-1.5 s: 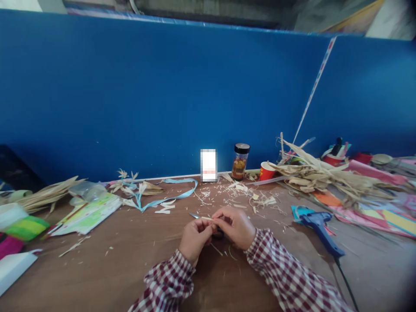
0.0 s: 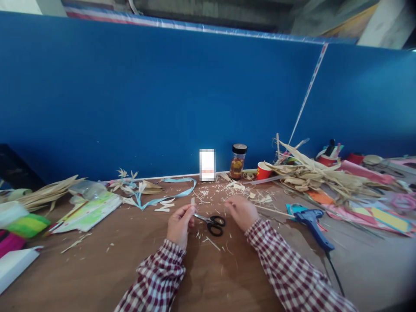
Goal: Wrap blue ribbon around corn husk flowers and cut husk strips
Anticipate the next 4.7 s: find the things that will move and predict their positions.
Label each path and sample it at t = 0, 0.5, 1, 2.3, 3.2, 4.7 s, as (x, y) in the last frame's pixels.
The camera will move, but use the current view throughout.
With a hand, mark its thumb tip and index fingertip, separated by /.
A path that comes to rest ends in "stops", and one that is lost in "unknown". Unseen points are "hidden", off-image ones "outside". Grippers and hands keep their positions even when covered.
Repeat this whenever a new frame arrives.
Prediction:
black-handled scissors: (211, 223) (212, 220) (221, 207) (217, 211) (215, 215) (218, 210)
small pale corn husk strip: (192, 204) (189, 205) (198, 208) (208, 211) (205, 214) (206, 207)
left hand: (195, 206)/(195, 204) (193, 206)/(192, 205) (202, 210)/(199, 207) (210, 208)/(206, 209) (205, 209)/(204, 214) (209, 210)/(207, 213)
right hand: (228, 205)/(226, 206) (219, 221)/(217, 220) (218, 209)/(218, 202) (210, 221)/(215, 198) (208, 226)/(209, 211) (211, 217)/(212, 207)

